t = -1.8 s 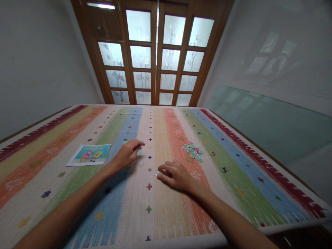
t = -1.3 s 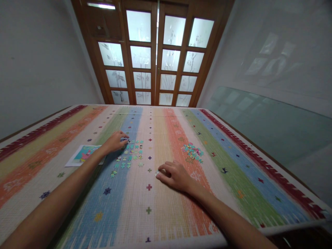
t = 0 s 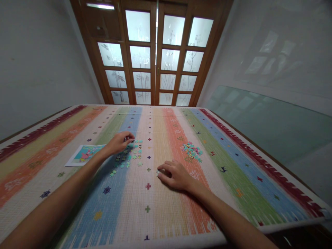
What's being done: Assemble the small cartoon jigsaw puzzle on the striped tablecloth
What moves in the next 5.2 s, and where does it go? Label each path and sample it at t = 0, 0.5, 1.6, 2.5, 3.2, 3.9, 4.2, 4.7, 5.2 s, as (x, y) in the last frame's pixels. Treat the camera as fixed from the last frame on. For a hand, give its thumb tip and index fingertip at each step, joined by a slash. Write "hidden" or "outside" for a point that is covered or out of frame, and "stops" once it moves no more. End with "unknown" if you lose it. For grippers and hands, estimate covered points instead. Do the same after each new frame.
white and dark patterned puzzle piece: (130, 139) (160, 167) (159, 173) (159, 173) (161, 172) (160, 174) stops
turquoise puzzle piece: (140, 146) (140, 146) (140, 146) (140, 146) (140, 146) (140, 146) (145, 144) (146, 148) (152, 152)
left hand: (132, 140)/(133, 141) (160, 168)/(159, 168) (155, 176)/(158, 174) (155, 175)/(159, 174) (157, 178)/(164, 177) (159, 181)/(163, 179) (157, 179)/(162, 177) (157, 178)/(162, 179) (157, 179)/(161, 181)
right hand: (160, 175)/(159, 173) (160, 171)/(161, 167) (162, 174)/(163, 175) (165, 175)/(162, 174) (164, 169)/(162, 171) (144, 148)/(140, 147) (146, 148)/(144, 148) (152, 151)/(147, 148) (155, 153)/(154, 153)

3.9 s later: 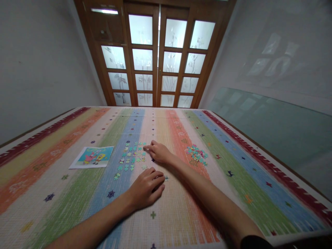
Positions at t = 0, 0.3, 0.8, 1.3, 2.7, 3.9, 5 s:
turquoise puzzle piece: (144, 148) (149, 146) (150, 151) (156, 155) (170, 178) stops
right hand: (148, 150)/(144, 149) (149, 151)/(148, 150) (156, 153)/(150, 151) (158, 155)/(157, 155) (172, 181)/(171, 181) (174, 180)/(170, 181) (170, 182)/(169, 182)

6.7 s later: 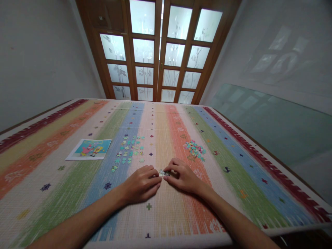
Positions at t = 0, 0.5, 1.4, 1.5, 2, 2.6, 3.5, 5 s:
turquoise and yellow puzzle piece: (142, 148) (142, 148) (142, 148) (142, 148) (141, 151) (155, 168) (157, 174) (158, 175)
left hand: (159, 184)/(163, 185) (159, 184)/(164, 184) (139, 154)/(141, 151) (141, 154)/(141, 153) (140, 153)/(140, 153) (153, 168)/(155, 169) (156, 176)/(161, 173) (156, 177)/(161, 174)

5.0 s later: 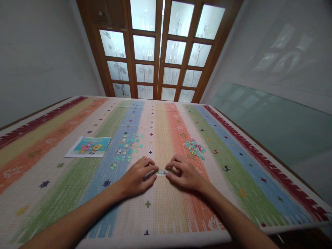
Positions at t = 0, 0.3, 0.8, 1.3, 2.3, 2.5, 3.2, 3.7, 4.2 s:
yellow patterned puzzle piece: (131, 146) (131, 146) (130, 146) (132, 145) (153, 171) stops
left hand: (155, 175)/(160, 172) (144, 159)/(147, 156) (130, 145)/(131, 145) (132, 146)/(131, 147) (153, 171)/(155, 173) (153, 171)/(155, 174) (153, 169)/(154, 173) (153, 176)/(154, 174) (153, 176)/(155, 175)

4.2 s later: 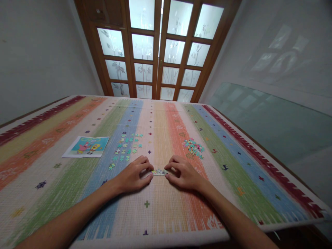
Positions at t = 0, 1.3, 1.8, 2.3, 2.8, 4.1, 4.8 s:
left hand: (152, 175)/(154, 174) (156, 174)/(157, 176) (156, 175)/(157, 176) (156, 175)/(156, 177) (156, 176)/(157, 175) (130, 149)/(133, 146) (125, 145)/(125, 147)

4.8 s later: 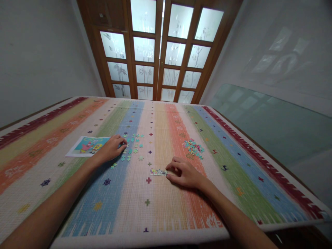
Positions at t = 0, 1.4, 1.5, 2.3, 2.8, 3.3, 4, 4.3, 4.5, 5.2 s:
pink and turquoise puzzle piece: (126, 145) (128, 145) (131, 145) (150, 170) (149, 170) (148, 171) stops
left hand: (127, 145)/(126, 147) (128, 144)/(127, 145) (131, 145)/(133, 143) (150, 171)/(150, 173) (150, 171)/(148, 174) (148, 171)/(149, 174) (149, 176)/(146, 182) (148, 171)/(149, 172) (142, 161)/(145, 159) (146, 162)/(145, 163)

